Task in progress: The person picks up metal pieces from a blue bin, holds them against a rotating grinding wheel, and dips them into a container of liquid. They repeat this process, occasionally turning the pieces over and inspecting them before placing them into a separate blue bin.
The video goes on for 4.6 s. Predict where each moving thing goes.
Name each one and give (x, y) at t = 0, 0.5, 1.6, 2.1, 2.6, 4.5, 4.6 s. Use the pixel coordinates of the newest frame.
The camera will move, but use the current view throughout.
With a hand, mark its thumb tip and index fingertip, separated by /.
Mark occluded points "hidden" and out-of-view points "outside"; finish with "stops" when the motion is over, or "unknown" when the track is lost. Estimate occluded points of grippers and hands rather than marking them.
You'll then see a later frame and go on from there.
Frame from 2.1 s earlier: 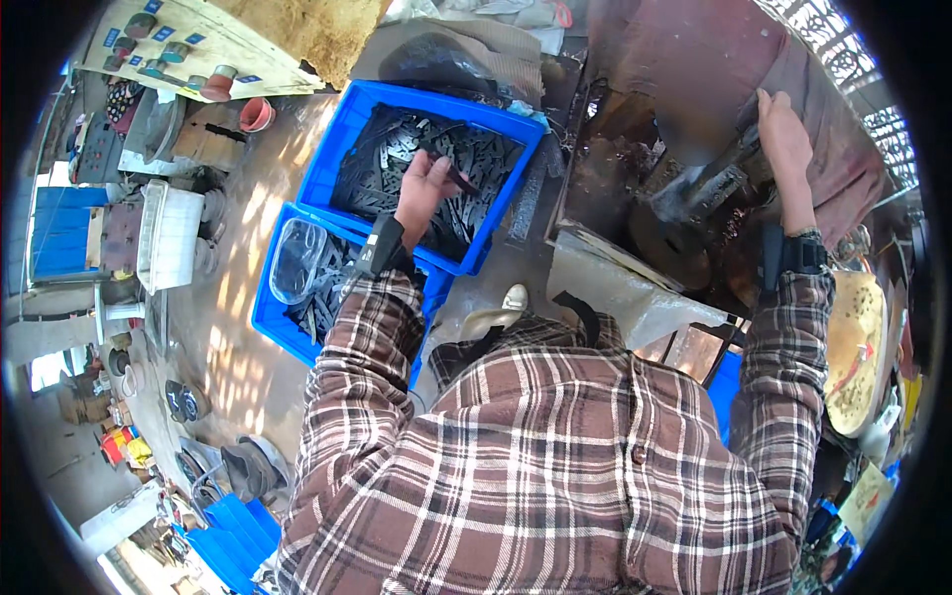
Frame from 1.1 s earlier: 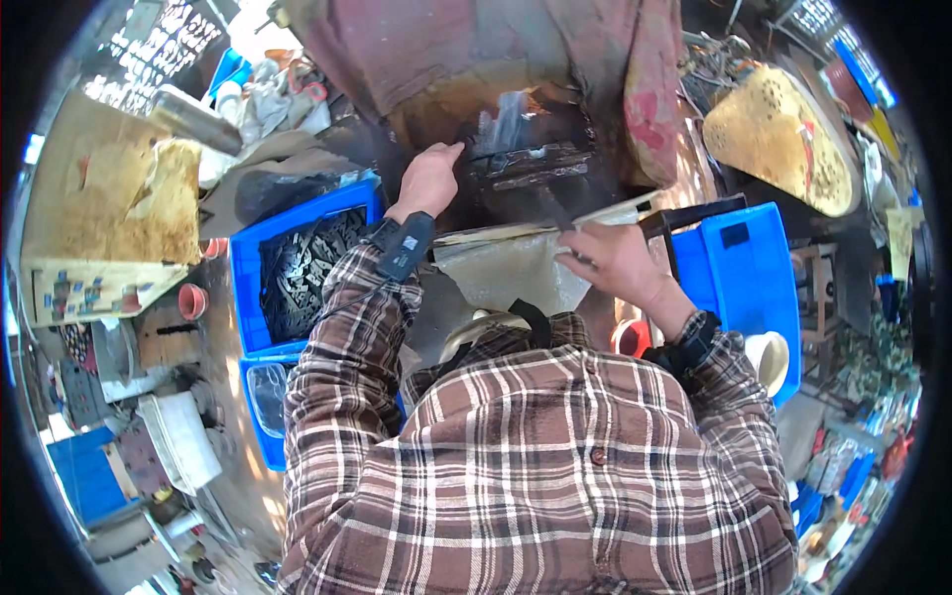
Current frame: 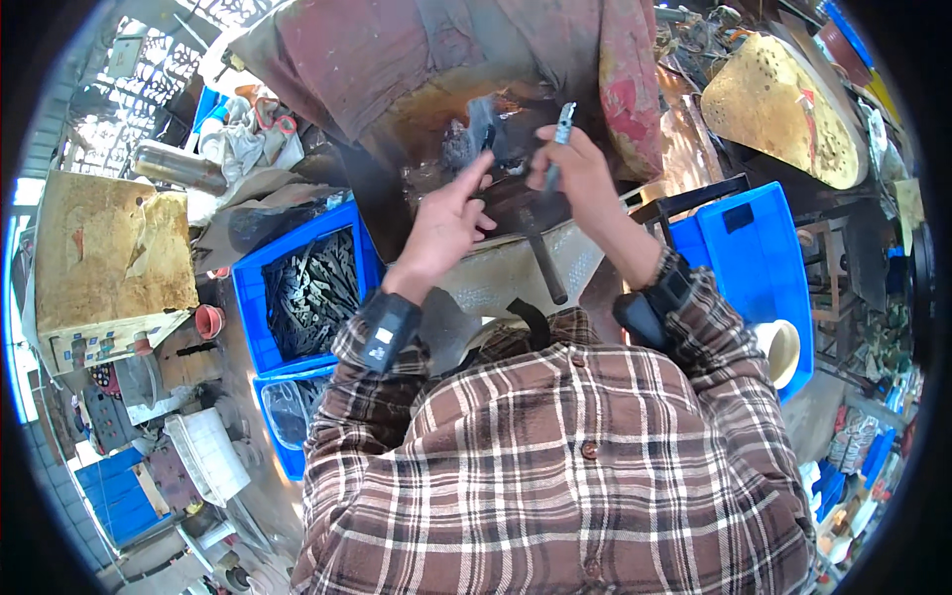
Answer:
flat dark metal blade blank: (488, 143) (494, 168) (498, 165) (486, 170) hidden hidden hidden
flat shiny metal blade blank: (559, 143) (599, 167) (572, 149) (568, 152) (583, 133) (619, 129) (619, 126)
hinged metal grinding jig with lever handle: (521, 205) (521, 205) (521, 205) (521, 205) (502, 204) (487, 109) (487, 109)
left hand: (481, 205)/(482, 158) (460, 187)/(481, 169) (455, 186)/(480, 166) (446, 195)/(468, 172) (455, 217)/(483, 194) (297, 363)/(293, 358) (297, 368)/(293, 363)
right hand: (544, 146)/(538, 138) (584, 179)/(579, 179) (559, 163)/(567, 179) (559, 168)/(570, 180) (577, 143)/(585, 147) (619, 142)/(622, 138) (620, 141)/(623, 136)

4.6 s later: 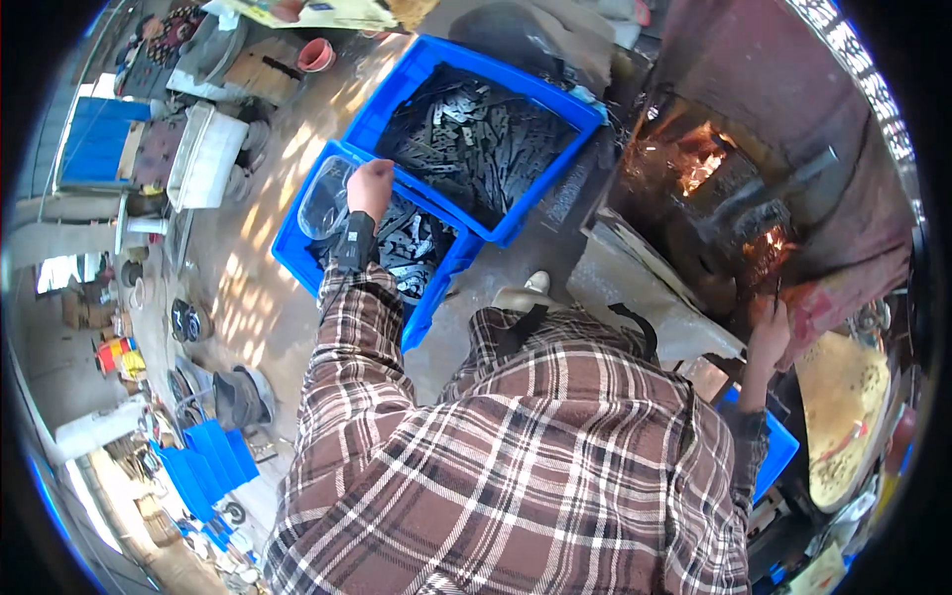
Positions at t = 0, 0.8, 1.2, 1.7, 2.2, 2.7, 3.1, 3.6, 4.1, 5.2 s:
flat shiny metal blade blank: (778, 292) (783, 318) (782, 307) (772, 289) (767, 270) (766, 267) (768, 265) hidden hidden hidden
flat dark metal blade blank: hidden hidden (451, 100) hidden hidden hidden hidden (34, 309) hidden hidden
left hand: (393, 168)/(392, 161) (517, 97)/(513, 96) (455, 107)/(460, 104) (484, 136)/(490, 127) unknown
right hand: (771, 300)/(772, 298) (780, 313)/(782, 314) (780, 304)/(779, 308) (769, 294)/(767, 296) (763, 286)/(761, 294) (762, 285)/(761, 293) (763, 286)/(761, 295) (757, 290)/(756, 297) (754, 285)/(750, 291) (741, 286)/(740, 288)

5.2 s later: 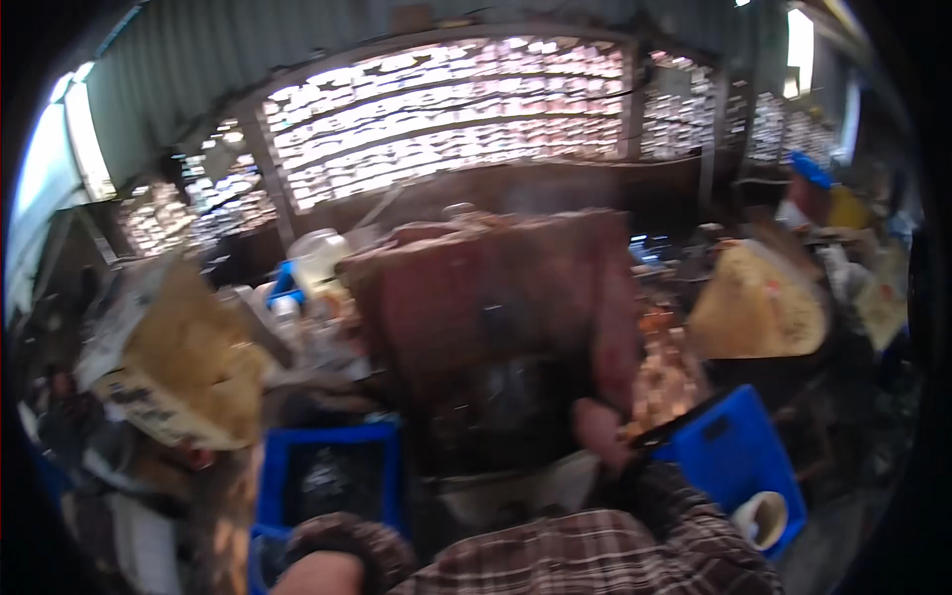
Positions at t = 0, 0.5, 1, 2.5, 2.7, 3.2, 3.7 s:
hinged metal grinding jig with lever handle: (506, 384) (506, 384) (506, 384) (493, 388) (494, 388) (493, 387) (490, 398)
right hand: (577, 415)/(579, 416) (575, 410)/(579, 412) (572, 417)/(573, 414) (469, 320)/(484, 312) (474, 317)/(488, 312) (472, 313)/(487, 306) (508, 396)/(512, 390)

